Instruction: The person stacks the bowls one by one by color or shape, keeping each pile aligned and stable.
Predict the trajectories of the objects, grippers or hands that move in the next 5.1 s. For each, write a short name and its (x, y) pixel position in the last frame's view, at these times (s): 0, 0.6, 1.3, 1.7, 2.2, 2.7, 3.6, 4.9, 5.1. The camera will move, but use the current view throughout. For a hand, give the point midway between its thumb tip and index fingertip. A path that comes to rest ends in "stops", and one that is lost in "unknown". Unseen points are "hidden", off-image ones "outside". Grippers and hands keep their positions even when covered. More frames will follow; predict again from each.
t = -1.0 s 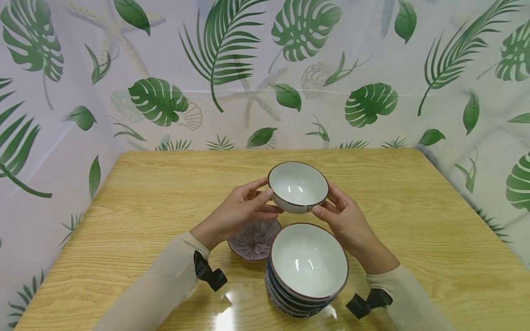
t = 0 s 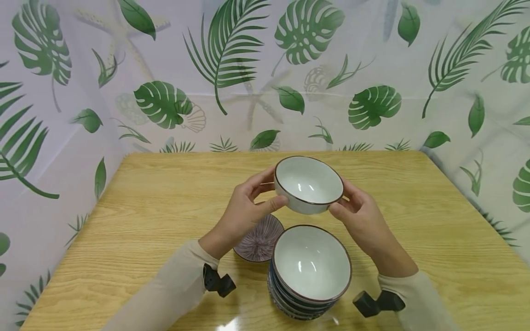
white bowl with brown rim: (309, 184) (311, 191) (317, 209) (317, 217) (319, 228) (318, 238) (317, 248) (316, 257) (315, 257)
left hand: (291, 180) (292, 186) (297, 201) (296, 204) (300, 215) (300, 227) (300, 238) (298, 244) (297, 244)
right hand: (330, 183) (334, 187) (340, 205) (342, 207) (342, 216) (340, 225) (339, 233) (338, 244) (337, 243)

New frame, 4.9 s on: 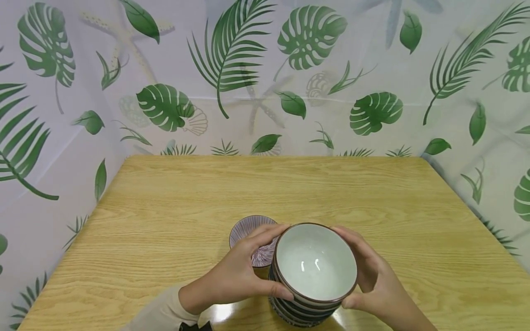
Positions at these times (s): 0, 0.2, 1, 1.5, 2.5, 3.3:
left hand: (298, 250) (297, 250) (297, 251) (297, 250) (292, 241) (255, 194)
right hand: (338, 251) (338, 250) (338, 251) (346, 249) (350, 241) (354, 221)

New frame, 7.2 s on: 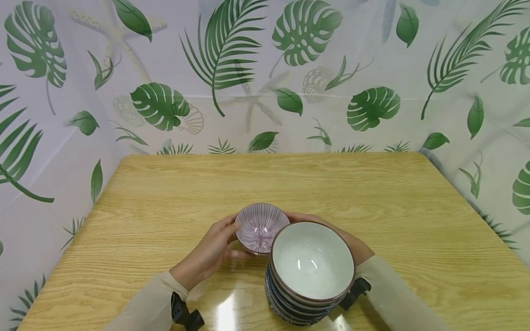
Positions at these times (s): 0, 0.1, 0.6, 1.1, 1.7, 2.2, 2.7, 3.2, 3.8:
purple striped bowl: (262, 229) (263, 227) (266, 218) (271, 204) (278, 193) (285, 191) (296, 195) (310, 212) (321, 236)
left hand: (254, 213) (254, 213) (258, 207) (264, 200) (268, 191) (274, 189) (278, 192) (291, 206) (296, 225)

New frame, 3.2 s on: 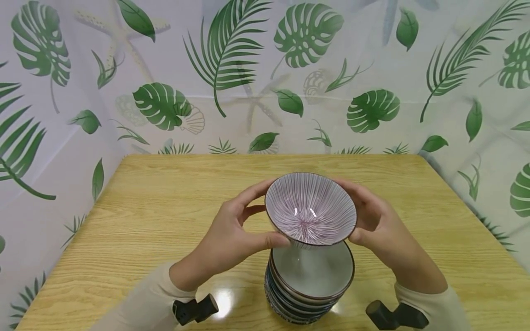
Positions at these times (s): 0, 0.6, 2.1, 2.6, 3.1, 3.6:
purple striped bowl: (311, 211) (321, 235) (316, 253) (314, 253) (314, 254) hidden
left hand: (292, 205) (296, 224) (294, 240) stops
right hand: (339, 199) (350, 221) (344, 242) stops

